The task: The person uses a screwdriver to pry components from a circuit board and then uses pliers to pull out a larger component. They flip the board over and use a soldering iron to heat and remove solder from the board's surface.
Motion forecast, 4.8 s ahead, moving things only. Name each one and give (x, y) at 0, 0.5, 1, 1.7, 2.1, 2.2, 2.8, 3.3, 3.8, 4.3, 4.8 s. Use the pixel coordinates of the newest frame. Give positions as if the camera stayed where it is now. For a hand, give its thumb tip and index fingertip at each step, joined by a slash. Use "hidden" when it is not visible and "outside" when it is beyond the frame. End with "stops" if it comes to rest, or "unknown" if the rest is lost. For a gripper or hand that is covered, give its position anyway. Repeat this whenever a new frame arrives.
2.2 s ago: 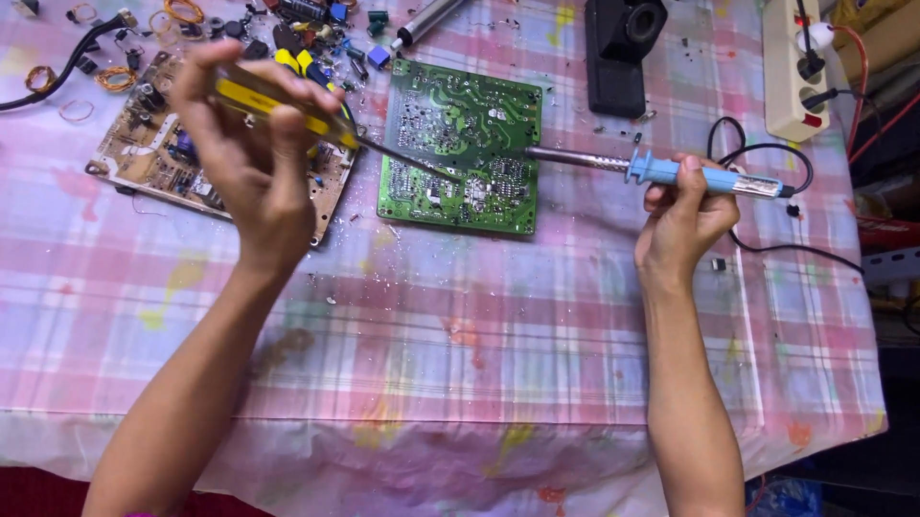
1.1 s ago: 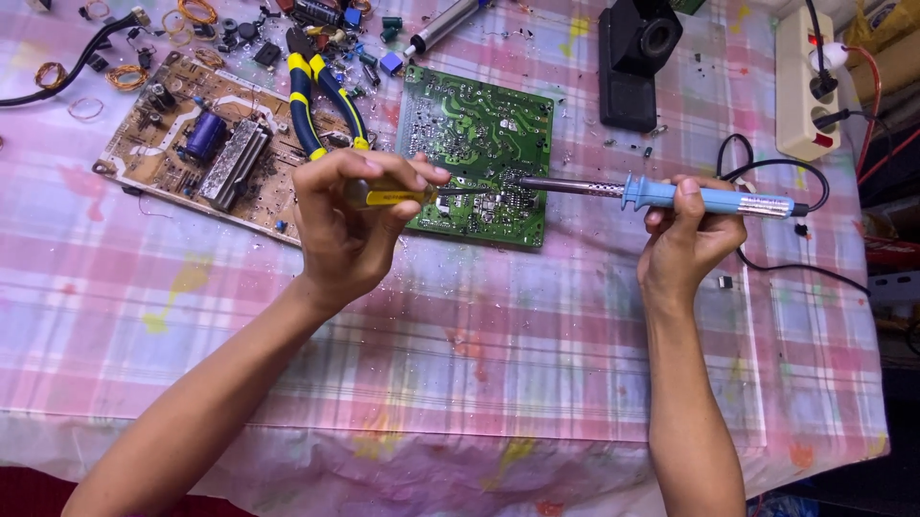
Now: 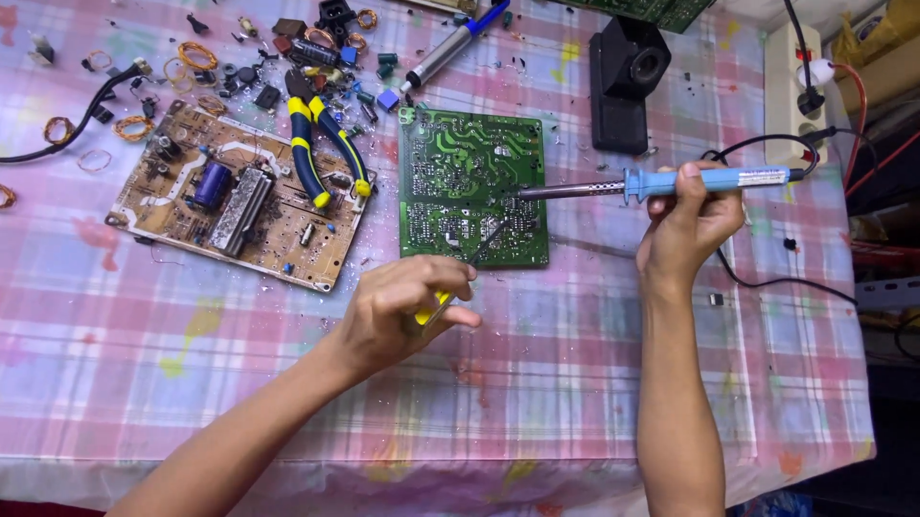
yellow-handled screwdriver: (444, 296) (443, 281) (450, 292) (457, 310) (458, 314) (457, 313) (452, 298) (458, 308) (456, 310) (471, 332) (477, 333)
blue soldering iron: (648, 184) (641, 193) (638, 192) (632, 189) (630, 188) (628, 189) (628, 189) (627, 189) (628, 188) (633, 191) (637, 196)
left hand: (485, 316)/(436, 313) (462, 290)/(445, 287) (472, 300)/(455, 297) (483, 313)/(469, 311) (484, 315)/(468, 313) (485, 314)/(469, 311) (472, 304)/(454, 302) (482, 311)/(465, 308) (483, 310)/(466, 308) (487, 336)/(481, 334) (488, 336)/(484, 335)
right hand: (693, 162)/(690, 168) (676, 168)/(677, 174) (670, 168)/(670, 174) (666, 166)/(665, 170) (661, 168)/(661, 170) (662, 170)/(662, 171) (659, 170)/(661, 169) (659, 171)/(659, 170) (662, 171)/(663, 169) (667, 176)/(668, 174) (671, 177)/(670, 181)

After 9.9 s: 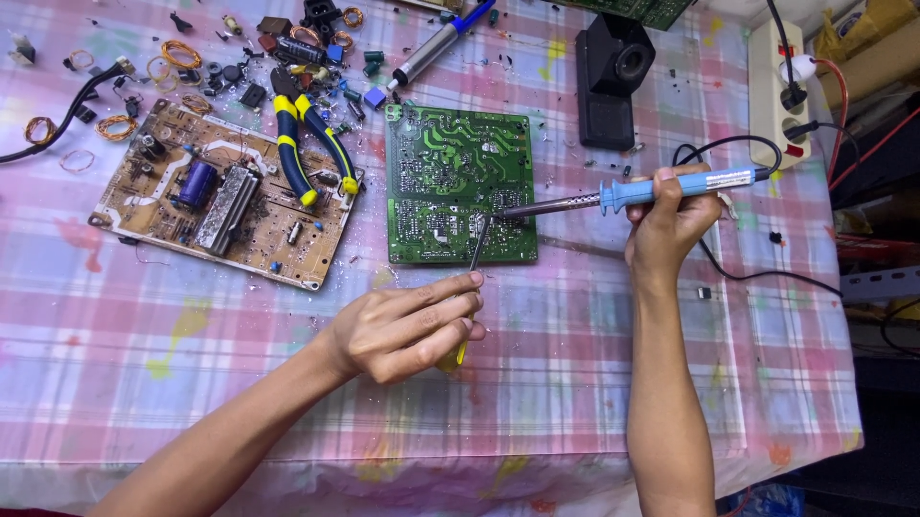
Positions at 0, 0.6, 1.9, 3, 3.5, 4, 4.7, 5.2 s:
yellow-handled screwdriver: (466, 323) (465, 323) (402, 273) (440, 301) (444, 301) (443, 298) (433, 302) (426, 303)
blue soldering iron: (625, 194) (625, 195) (533, 172) (626, 191) (623, 191) (623, 190) (578, 144) (577, 143)
left hand: (474, 327)/(469, 330) (474, 326)/(470, 328) (429, 270)/(398, 262) (458, 306)/(445, 300) (463, 306)/(448, 299) (462, 303)/(446, 297) (457, 307)/(432, 293) (450, 307)/(424, 293)
right hand: (667, 166)/(659, 184) (667, 166)/(659, 185) (536, 130)/(555, 158) (667, 171)/(659, 179) (663, 166)/(657, 179) (667, 165)/(660, 178) (588, 93)/(596, 109) (590, 94)/(598, 107)

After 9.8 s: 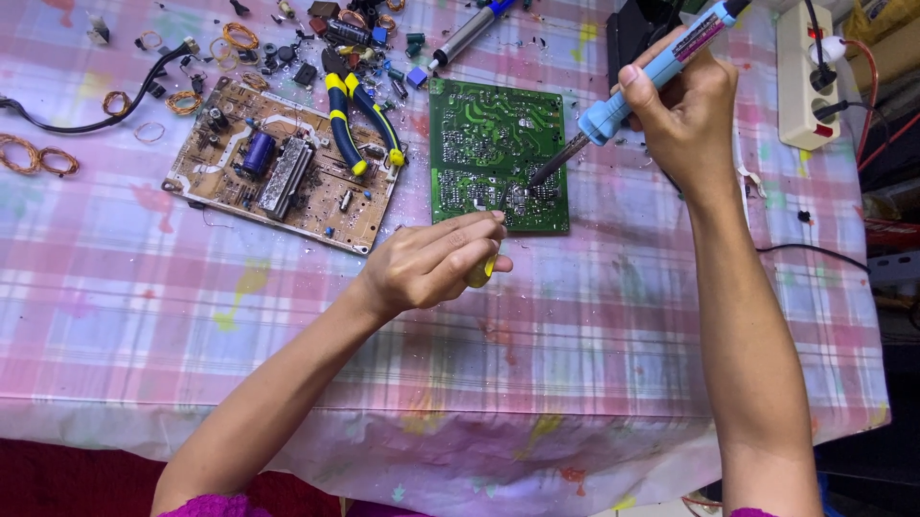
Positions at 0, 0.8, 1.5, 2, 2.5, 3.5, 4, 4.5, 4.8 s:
yellow-handled screwdriver: (487, 257) (490, 260) (422, 186) (408, 170) (401, 150) (417, 134) (373, 204) (328, 254) (348, 208)
blue soldering iron: (612, 111) (604, 115) (674, 157) (714, 186) (724, 192) (726, 189) (712, 184) stops
green circuit board: (499, 157) (499, 157) (504, 170) (517, 152) (547, 155) (543, 148) (488, 179) (489, 171) (504, 154)
left hand: (510, 260)/(490, 245) (513, 262)/(491, 245) (480, 224)/(483, 229) (491, 205)/(474, 212) (504, 150)/(477, 170) (481, 139)/(497, 153) (439, 245)/(431, 247) (398, 219)/(401, 213) (413, 178)/(420, 167)
right hand: (623, 61)/(631, 76) (605, 81)/(617, 85) (720, 136)/(721, 144) (760, 187)/(741, 189) (771, 198)/(754, 194) (776, 195)/(757, 193) (760, 186)/(744, 184) stops

